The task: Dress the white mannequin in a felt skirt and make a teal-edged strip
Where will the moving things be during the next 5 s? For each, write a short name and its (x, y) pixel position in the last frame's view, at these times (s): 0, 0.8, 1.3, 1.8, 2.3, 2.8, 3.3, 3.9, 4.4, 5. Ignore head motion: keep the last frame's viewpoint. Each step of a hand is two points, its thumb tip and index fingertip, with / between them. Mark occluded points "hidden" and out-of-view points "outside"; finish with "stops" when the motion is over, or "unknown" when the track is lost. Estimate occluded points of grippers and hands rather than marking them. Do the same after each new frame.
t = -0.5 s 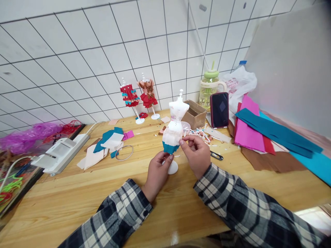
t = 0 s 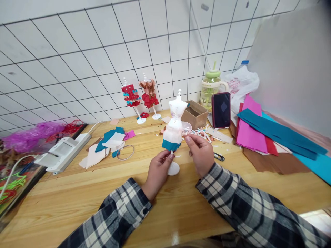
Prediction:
white mannequin with pale pink and teal skirt: (174, 130) (161, 126) (162, 129) (171, 130) (170, 131) (176, 130) (176, 132) (173, 132) (156, 128) (159, 151)
left hand: (175, 155)/(175, 152) (166, 150)/(167, 146) (172, 154)/(169, 152) (175, 155)/(172, 157) (175, 156)/(172, 153) (177, 156)/(176, 152) (177, 157)/(177, 153) (175, 156)/(175, 153) (146, 147)/(149, 145) (147, 161)/(145, 161)
right hand: (186, 137)/(184, 136) (177, 155)/(178, 155) (175, 147)/(172, 142) (178, 146)/(182, 141) (181, 146)/(184, 143) (180, 145)/(186, 142) (181, 148)/(187, 145) (177, 151)/(180, 145) (181, 153)/(177, 150) (191, 150)/(189, 150)

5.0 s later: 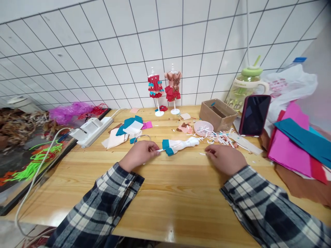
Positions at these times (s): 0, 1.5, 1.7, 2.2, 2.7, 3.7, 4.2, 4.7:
thin ring-shaped tape roll: (143, 138) (181, 153) (179, 153) (179, 155) (177, 156) (176, 162) (134, 142) (138, 140)
small strip of double-sided tape: hidden hidden hidden hidden hidden (184, 172) (190, 160) (193, 156)
left hand: (162, 153)/(160, 153) (186, 170)/(191, 165) (185, 168)/(189, 164) (187, 171)/(189, 168) (184, 167)/(184, 170) (180, 170)/(178, 176) (138, 138)/(136, 140) (192, 157)/(190, 162)
right hand: (209, 152)/(206, 152) (190, 161)/(189, 154) (189, 163)/(189, 161) (190, 162)/(188, 153) (188, 164)/(190, 161) (188, 176)/(186, 177) (190, 157)/(191, 161) (196, 155)/(197, 159)

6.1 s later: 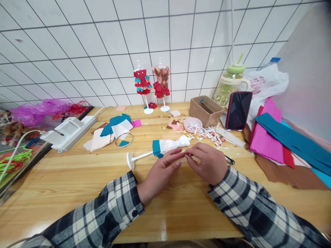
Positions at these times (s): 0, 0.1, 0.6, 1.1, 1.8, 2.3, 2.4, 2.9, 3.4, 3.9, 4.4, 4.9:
small strip of double-sided tape: (185, 153) (184, 153) (179, 159) (179, 159) (181, 157) (178, 161) (178, 161) (178, 161) (180, 163) (181, 162) (176, 160) (177, 166)
left hand: (182, 163)/(187, 155) (182, 162)/(187, 156) (179, 159)/(179, 158) (181, 160)/(183, 160) (183, 160)/(184, 161) (178, 160)/(180, 162) (178, 160)/(181, 161) (178, 161)/(180, 164) (180, 163)/(180, 167) (178, 161)/(180, 163) (172, 161)/(176, 162) (173, 168)/(178, 169)
right hand: (187, 154)/(186, 155) (187, 155)/(184, 155) (182, 160)/(178, 158) (182, 160)/(180, 159) (183, 157)/(182, 158) (181, 162)/(176, 160) (181, 162)/(177, 159) (181, 161)/(180, 161) (180, 160)/(181, 164) (195, 147)/(194, 148) (181, 161)/(178, 155) (178, 164)/(178, 159)

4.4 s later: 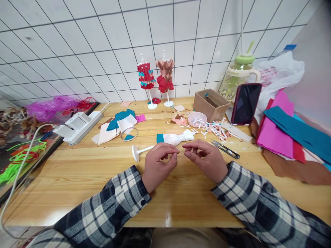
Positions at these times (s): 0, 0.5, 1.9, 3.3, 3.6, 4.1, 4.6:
left hand: (175, 153)/(179, 154) (176, 160)/(181, 160) (166, 151)/(164, 147) (169, 148)/(167, 145) (169, 148)/(168, 148) (167, 147)/(167, 147) (167, 147)/(164, 148)
right hand: (184, 153)/(182, 148) (181, 156)/(181, 151) (173, 145)/(171, 146) (172, 146)/(172, 146) (172, 147)/(172, 146) (174, 146)/(172, 143) (173, 144)/(173, 145)

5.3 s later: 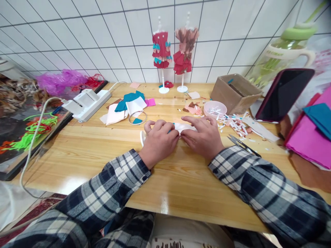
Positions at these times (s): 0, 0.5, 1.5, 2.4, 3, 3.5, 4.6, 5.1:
white mannequin with pale pink and teal skirt: (179, 128) (179, 130) (195, 104) (199, 93) (201, 102) (206, 100) (211, 105) (201, 100)
left hand: (179, 135)/(175, 136) (178, 136)/(176, 135) (179, 131)/(174, 142) (199, 129)/(197, 128) (200, 134)/(199, 132) (203, 135)/(202, 134) (199, 137)/(200, 136) (203, 133)/(201, 134)
right hand: (184, 135)/(183, 135) (181, 136)/(179, 130) (214, 125)/(215, 120) (211, 119)/(207, 116) (208, 120)/(211, 124) (211, 118)/(220, 131) (214, 125)/(220, 134) (218, 120)/(220, 125)

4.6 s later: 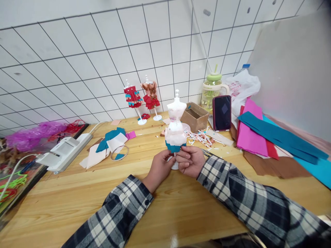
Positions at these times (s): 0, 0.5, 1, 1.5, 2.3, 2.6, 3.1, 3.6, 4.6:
white mannequin with pale pink and teal skirt: (176, 131) (167, 129) (165, 130) (164, 130) (166, 136) (168, 135) (169, 135) (170, 136) (172, 137)
right hand: (180, 147)/(188, 153) (182, 142)/(183, 146) (180, 146)/(184, 149) (177, 148)/(178, 149) (180, 145)/(179, 143) (180, 144)/(181, 142) (183, 143)/(186, 142) (183, 142)/(181, 142) (184, 144)/(184, 146)

